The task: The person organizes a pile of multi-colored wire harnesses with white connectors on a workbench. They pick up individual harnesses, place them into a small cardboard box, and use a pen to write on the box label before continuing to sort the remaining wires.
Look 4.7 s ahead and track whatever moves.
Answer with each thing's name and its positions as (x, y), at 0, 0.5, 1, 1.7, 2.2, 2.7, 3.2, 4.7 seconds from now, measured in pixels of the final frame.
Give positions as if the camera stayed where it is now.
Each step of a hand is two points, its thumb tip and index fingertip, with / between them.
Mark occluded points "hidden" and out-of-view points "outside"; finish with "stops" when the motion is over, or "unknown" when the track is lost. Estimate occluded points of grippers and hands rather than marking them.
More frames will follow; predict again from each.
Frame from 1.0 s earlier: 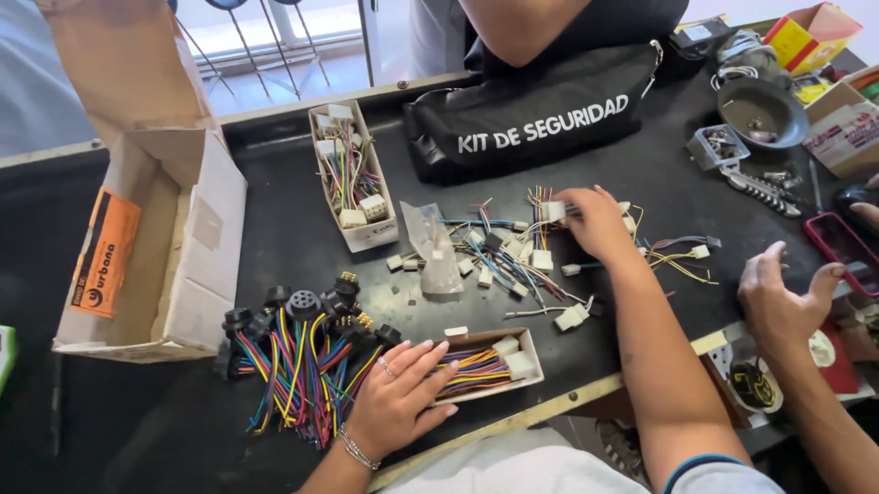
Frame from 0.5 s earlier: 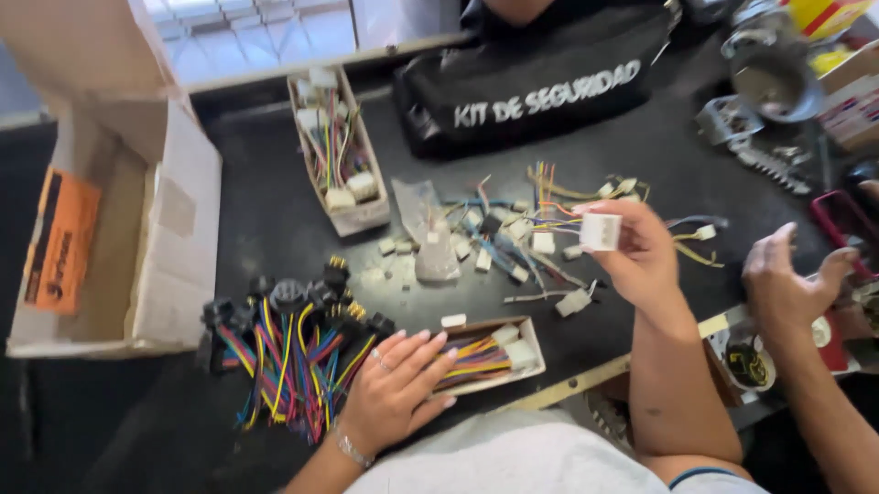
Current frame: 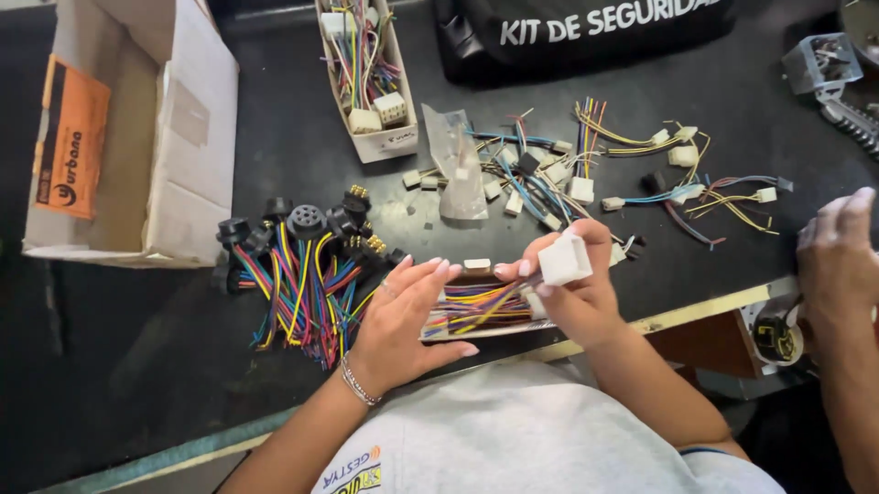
multicolored wire harness with white connector: (538, 277) (525, 293) (516, 296) (520, 292) (520, 292) (520, 292) hidden hidden
multicolored wire harness with white connector: (585, 162) (585, 162) (585, 162) (585, 162) (588, 160) (601, 199) (579, 277) (462, 295)
left hand: (479, 345)/(451, 268) (464, 314)/(464, 282) (455, 314)/(456, 304) (469, 340)/(468, 299) (469, 341)/(465, 297) (469, 341)/(464, 297) (470, 338)/(457, 282) (462, 334)/(451, 280)
right hand: (541, 283)/(571, 234) (539, 307)/(530, 271) (537, 299)/(516, 276) (550, 287)/(526, 262) (592, 196)/(575, 188) (605, 223)/(623, 179) (596, 296)/(626, 242) (491, 295)/(470, 293)

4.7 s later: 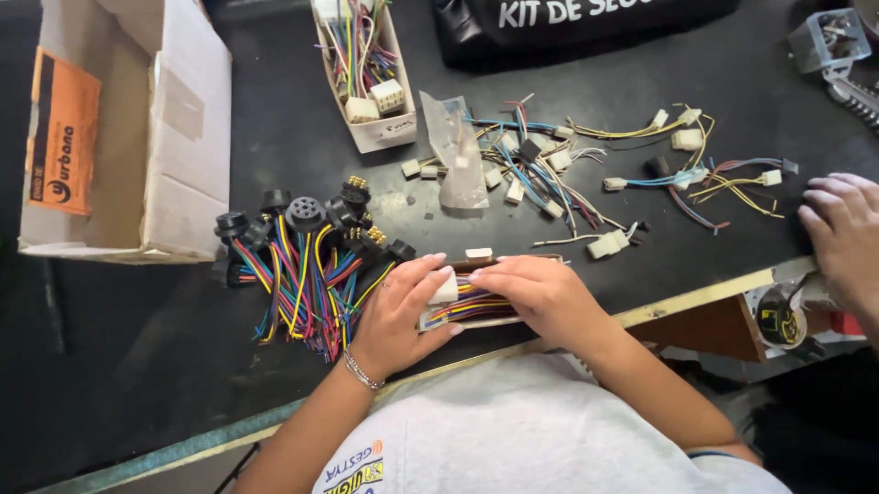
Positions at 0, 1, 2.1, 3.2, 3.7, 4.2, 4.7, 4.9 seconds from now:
multicolored wire harness with white connector: (464, 285) (563, 291) (546, 296) (509, 287) (509, 287) (520, 291) (535, 313) (537, 314)
small narrow cardboard box: (488, 294) (488, 294) (488, 294) (488, 294) (488, 294) (489, 291) (524, 307) (526, 308)
left hand: (465, 324)/(452, 271) (513, 333)/(505, 298) (467, 325)/(472, 302) (470, 310)/(475, 290) (483, 334)/(472, 264) (471, 331)/(469, 258) (491, 337)/(496, 248) (493, 336)/(499, 250)
right hand: (493, 285)/(472, 283) (559, 303)/(533, 307) (554, 317)/(557, 276) (523, 299)/(509, 276) (513, 334)/(503, 257) (523, 329)/(548, 227) (544, 359)/(586, 277) (547, 359)/(589, 279)

